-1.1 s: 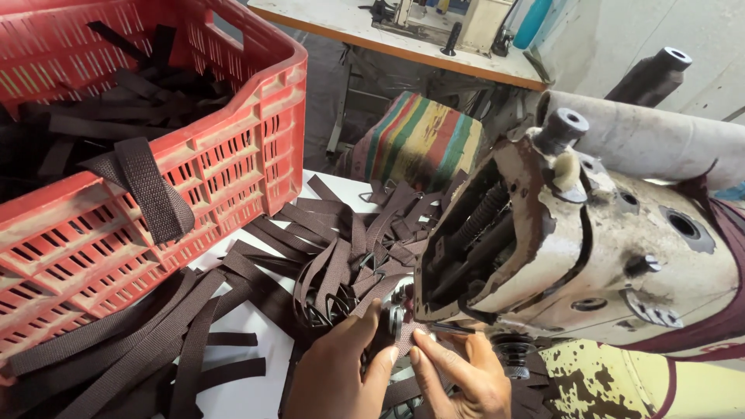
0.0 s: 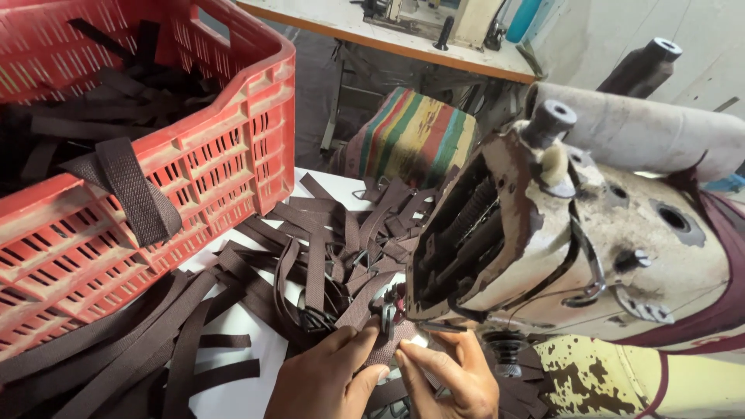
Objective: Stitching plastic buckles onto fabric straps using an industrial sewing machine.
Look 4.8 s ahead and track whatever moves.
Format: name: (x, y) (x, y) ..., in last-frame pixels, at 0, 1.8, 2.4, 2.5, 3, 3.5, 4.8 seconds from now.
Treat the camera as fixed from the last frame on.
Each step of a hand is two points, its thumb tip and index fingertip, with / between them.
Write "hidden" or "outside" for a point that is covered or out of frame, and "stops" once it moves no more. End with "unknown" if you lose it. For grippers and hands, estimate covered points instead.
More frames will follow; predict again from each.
short brown strap with triangular buckle: (385, 347) (391, 289) stops
left hand: (379, 373)/(378, 331) (370, 372)/(370, 351) (325, 394)/(330, 353) (321, 418)/(320, 385) outside outside outside
right hand: (398, 361)/(402, 345) (432, 376)/(434, 354) (457, 362)/(482, 363) (461, 362)/(478, 349) (500, 362)/(499, 348) (501, 358)/(494, 357) outside/(390, 409)

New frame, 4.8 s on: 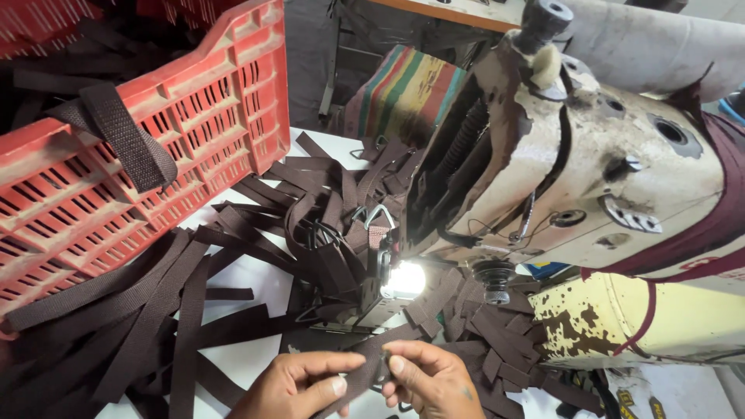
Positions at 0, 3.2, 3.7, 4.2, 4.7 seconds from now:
short brown strap with triangular buckle: (364, 372) (379, 308) (400, 308) (400, 308) (383, 305)
long brown webbing strap: hidden hidden (248, 329) (289, 301) (471, 307)
left hand: (337, 392)/(360, 367) (372, 285)/(370, 259) (210, 323)/(189, 298) (264, 339)/(272, 315) (381, 332)/(370, 312)
right hand: (397, 367)/(386, 353) (390, 309)/(379, 326) unknown

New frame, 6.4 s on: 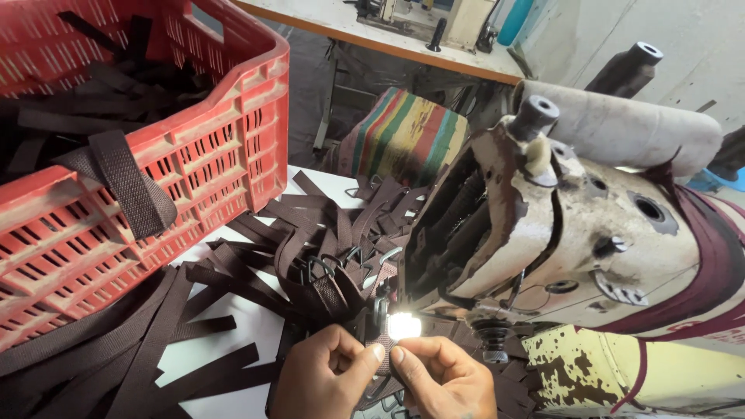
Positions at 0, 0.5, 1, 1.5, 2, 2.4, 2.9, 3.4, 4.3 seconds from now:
short brown strap with triangular buckle: (383, 355) (381, 352) (379, 352) (380, 330) (380, 320) (380, 319) (381, 316) (387, 325) (386, 313)
long brown webbing strap: (402, 363) (405, 365) (402, 364) (405, 338) (411, 335) (413, 332) (414, 329) (396, 320) (425, 320)
left hand: (376, 358)/(362, 371) (378, 351)/(377, 338) (367, 344)/(370, 331) (369, 313)/(378, 297) (371, 301)/(380, 290) (364, 310)/(397, 292) (365, 310)/(388, 286) (370, 345)/(370, 314) (356, 315)/(359, 295)
right hand: (399, 359)/(399, 354) (395, 389)/(377, 400) (369, 381)/(358, 396) (375, 358)/(362, 379) (378, 346)/(359, 360) (377, 344)/(358, 359) (384, 346)/(374, 362) (407, 339)/(411, 325) (409, 322)/(417, 357)

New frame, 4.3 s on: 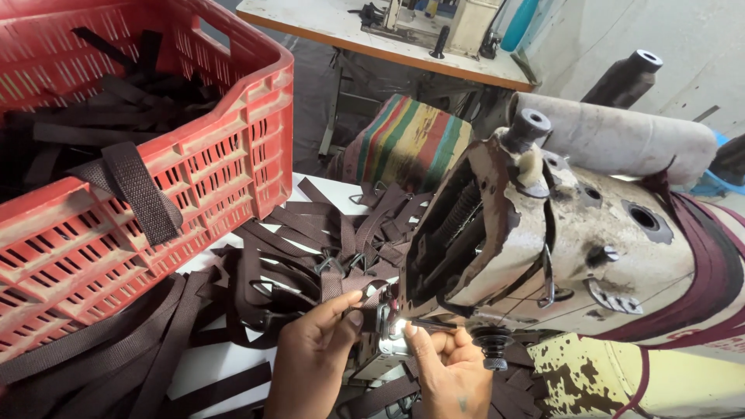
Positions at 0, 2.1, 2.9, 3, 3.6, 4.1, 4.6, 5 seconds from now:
short brown strap with triangular buckle: (388, 319) (369, 284) stops
short brown webbing strap: hidden hidden hidden hidden hidden (371, 412) outside (400, 415)
pile of brown straps with buckles: (312, 265) (326, 268) (336, 266) stops
left hand: (358, 320)/(361, 301) (287, 313)/(297, 307) outside outside/(398, 413) outside outside/(374, 407) outside outside/(384, 411)
right hand: (411, 328)/(418, 364) (436, 397)/(430, 397) (470, 399)/(464, 390) (451, 414)/(444, 407) (435, 398)/(436, 389) outside outside/(415, 415) (441, 415)/(439, 409)

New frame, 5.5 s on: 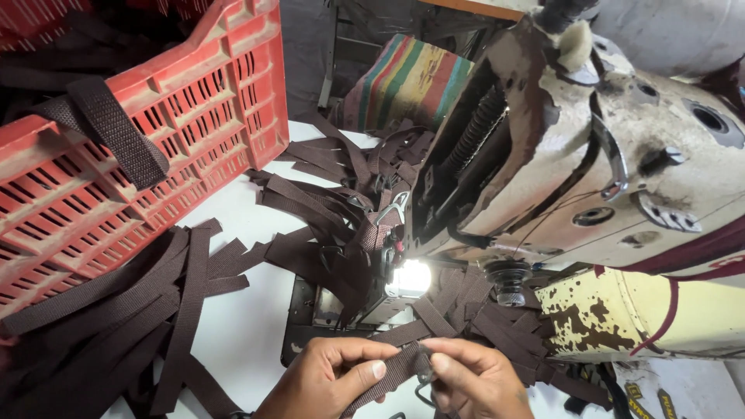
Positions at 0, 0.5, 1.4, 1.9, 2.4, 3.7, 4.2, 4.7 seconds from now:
short brown webbing strap: (398, 367) (404, 376) (391, 376) (388, 373) (389, 322) (388, 307) stops
black triangular plastic buckle: (424, 370) (409, 380) (377, 403) (385, 400) hidden hidden hidden (386, 339)
long brown webbing strap: hidden hidden hidden hidden hidden hidden (445, 334) (421, 317)
left hand: (378, 375)/(397, 360) (386, 364)/(389, 337) (379, 359)/(392, 330) (380, 361)/(387, 345) (378, 312)/(375, 290) (181, 295)/(181, 264) (368, 357)/(351, 351) (383, 320)/(377, 330)
right hand: (442, 364)/(423, 348) (405, 375)/(395, 368) (403, 385)/(401, 386) (399, 371)/(402, 376) (399, 343)/(393, 353) unknown

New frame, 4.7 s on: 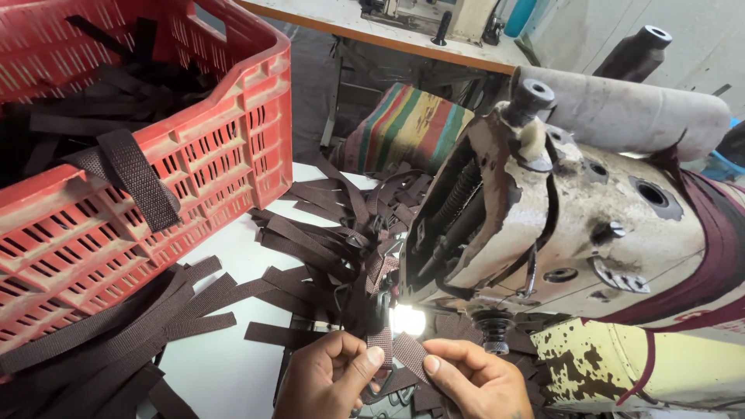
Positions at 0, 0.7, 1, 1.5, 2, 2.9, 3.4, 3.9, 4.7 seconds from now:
short brown webbing strap: (380, 348) (380, 348) (382, 349) (383, 351) (378, 340) (383, 314) (384, 313) (386, 312) (384, 307)
black triangular plastic buckle: (380, 379) (382, 378) (379, 382) (380, 383) (385, 365) (393, 334) (393, 331) (398, 328) hidden
long brown webbing strap: (414, 357) (409, 359) (409, 363) (407, 364) (412, 353) (418, 332) (419, 328) (421, 321) (426, 311)
left hand: (376, 361)/(370, 370) (378, 359)/(372, 370) (377, 357)/(368, 364) (374, 348)/(379, 345) (369, 326)/(378, 318) (367, 302)/(383, 287) (368, 299)/(386, 283) (373, 305)/(385, 279) (355, 310)/(347, 274)
right hand: (434, 367)/(427, 352) (413, 355)/(408, 342) (410, 356)/(406, 343) (392, 354)/(382, 364) unknown

